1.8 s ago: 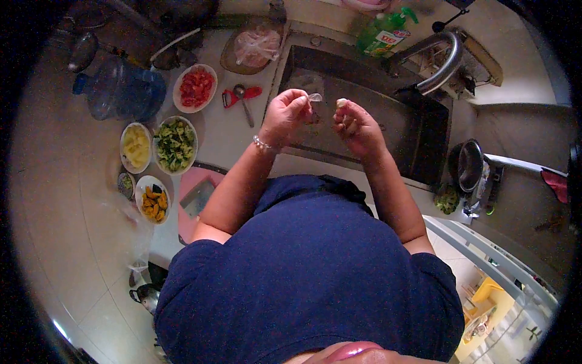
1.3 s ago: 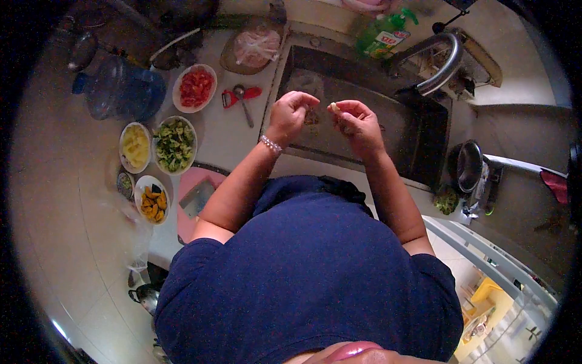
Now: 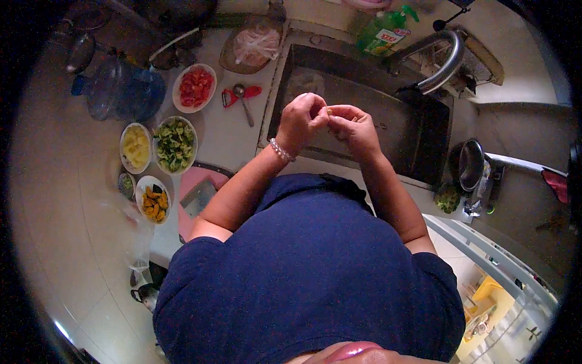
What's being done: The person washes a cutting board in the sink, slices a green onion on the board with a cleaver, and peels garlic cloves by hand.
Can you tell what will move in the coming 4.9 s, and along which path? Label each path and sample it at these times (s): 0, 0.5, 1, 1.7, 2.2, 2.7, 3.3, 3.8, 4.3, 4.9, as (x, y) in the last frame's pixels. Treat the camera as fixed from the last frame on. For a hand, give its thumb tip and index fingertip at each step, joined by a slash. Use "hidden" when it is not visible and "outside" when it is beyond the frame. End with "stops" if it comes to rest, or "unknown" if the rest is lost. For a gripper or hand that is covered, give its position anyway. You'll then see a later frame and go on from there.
garlic clove: (328, 112) (334, 104) (345, 104) (330, 112) (328, 109) (343, 106) (333, 116) (333, 113) (334, 111) (338, 106)
partial garlic bulb with stem: hidden (343, 129) (353, 126) (346, 131) (351, 129) (355, 127) (349, 132) (349, 130) stops
left hand: (325, 109)/(321, 107) (325, 104)/(323, 104) (309, 105)/(315, 101) (329, 109)/(327, 107) (326, 107)/(324, 107) (320, 110)/(325, 100) (328, 110)/(326, 111) (328, 111)/(328, 111) (327, 111)/(328, 113) (318, 111)/(325, 106)
right hand: (330, 115)/(326, 111) (338, 106)/(332, 99) (350, 103)/(343, 92) (337, 111)/(331, 105) (336, 112)/(330, 103) (351, 105)/(347, 96) (341, 113)/(337, 104) (341, 113)/(336, 103) (343, 111)/(337, 103) (345, 107)/(343, 102)

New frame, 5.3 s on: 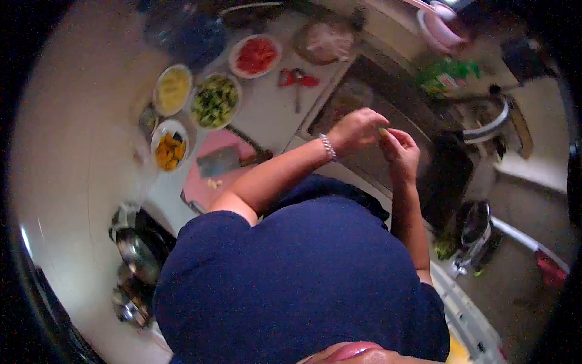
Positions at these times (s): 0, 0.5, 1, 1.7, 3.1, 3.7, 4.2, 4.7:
garlic clove: (382, 131) (240, 170) (212, 187) (212, 192) hidden hidden hidden hidden
garlic clove: hidden hidden hidden hidden (365, 126) (369, 124) (367, 131) (382, 121)
partial garlic bulb with stem: (380, 150) (357, 154) (342, 143) (361, 147) (378, 130) hidden hidden (384, 149)
left hand: (376, 134)/(382, 125) (256, 163)/(253, 162) (217, 186)/(217, 184) (352, 145)/(355, 135) (365, 129)/(359, 118) (362, 124)/(362, 122) (364, 128)/(362, 124) (357, 121)/(357, 118)
right hand: (386, 132)/(387, 130) (355, 138)/(352, 135) (344, 142)/(338, 133) (357, 156)/(361, 135) (383, 132)/(378, 123) (368, 131)/(367, 125) (366, 136)/(366, 131) (390, 124)/(383, 119)

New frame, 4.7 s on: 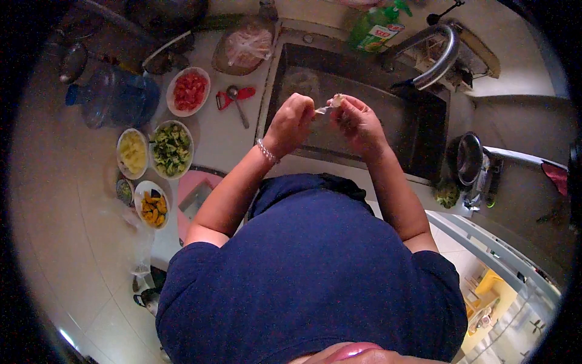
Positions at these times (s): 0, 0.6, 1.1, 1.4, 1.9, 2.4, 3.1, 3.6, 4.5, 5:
garlic clove: (337, 99) (331, 102) (326, 108) (325, 107) (340, 102) (332, 102) (327, 103) (332, 102) (331, 100) (327, 105)
partial garlic bulb with stem: (350, 126) (351, 111) (348, 115) (351, 118) (355, 123) (352, 118) (347, 112) (349, 120) (353, 109) (344, 114)
left hand: (312, 110)/(310, 107) (323, 104)/(323, 101) (321, 108)/(322, 109) (320, 105)/(319, 105) (308, 99)/(313, 99) (326, 108)/(324, 103) (323, 109)/(326, 108) (308, 103)/(311, 104) (315, 100)/(319, 98) (323, 104)/(322, 101)
right hand: (346, 99)/(338, 96) (333, 107)/(334, 99) (329, 112)/(327, 108) (330, 107)/(326, 102) (347, 104)/(344, 97) (338, 105)/(335, 98) (331, 106)/(328, 101) (344, 102)/(336, 96) (336, 106)/(335, 99) (329, 108)/(329, 101)

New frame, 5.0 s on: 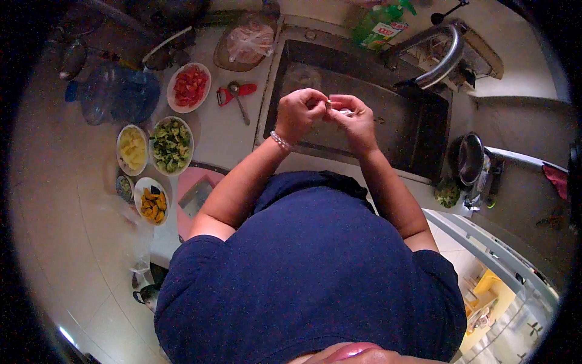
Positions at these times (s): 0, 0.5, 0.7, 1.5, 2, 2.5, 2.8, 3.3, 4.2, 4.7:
garlic clove: (328, 103) (343, 99) (338, 102) (332, 105) (350, 96) (338, 105) (333, 109) (341, 100) (331, 111) (330, 111)
partial garlic bulb with stem: (346, 112) (352, 116) (351, 116) (346, 120) (358, 119) (350, 125) (351, 124) (353, 122) (347, 130) hidden
left hand: (324, 102)/(323, 99) (312, 98)/(316, 94) (318, 99)/(322, 93) (328, 105)/(326, 103) (313, 106)/(313, 104) (327, 109)/(325, 108) (325, 110)/(322, 105) (314, 102)/(316, 100) (314, 115)/(316, 114) (313, 125)/(310, 119)
right hand: (330, 106)/(330, 99) (348, 102)/(343, 92) (344, 105)/(340, 98) (338, 108)/(332, 101) (358, 100)/(347, 93) (345, 108)/(341, 98) (338, 113)/(335, 103) (350, 105)/(343, 96) (336, 113)/(334, 108) (337, 111)/(337, 108)

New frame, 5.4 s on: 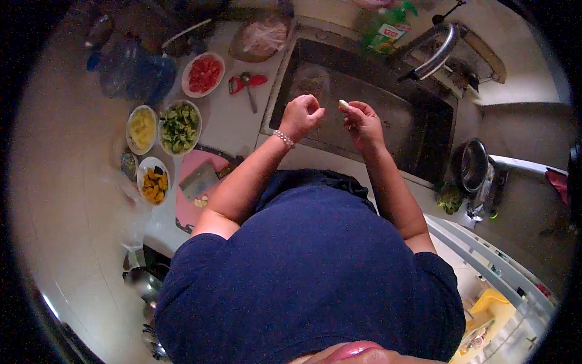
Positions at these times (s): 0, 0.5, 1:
garlic clove: (344, 105) (366, 114) (384, 127)
left hand: (322, 112)/(318, 106) (339, 112)/(334, 109) (352, 121)/(353, 114)
right hand: (350, 105)/(350, 103) (372, 116)/(371, 113) (389, 127)/(388, 126)

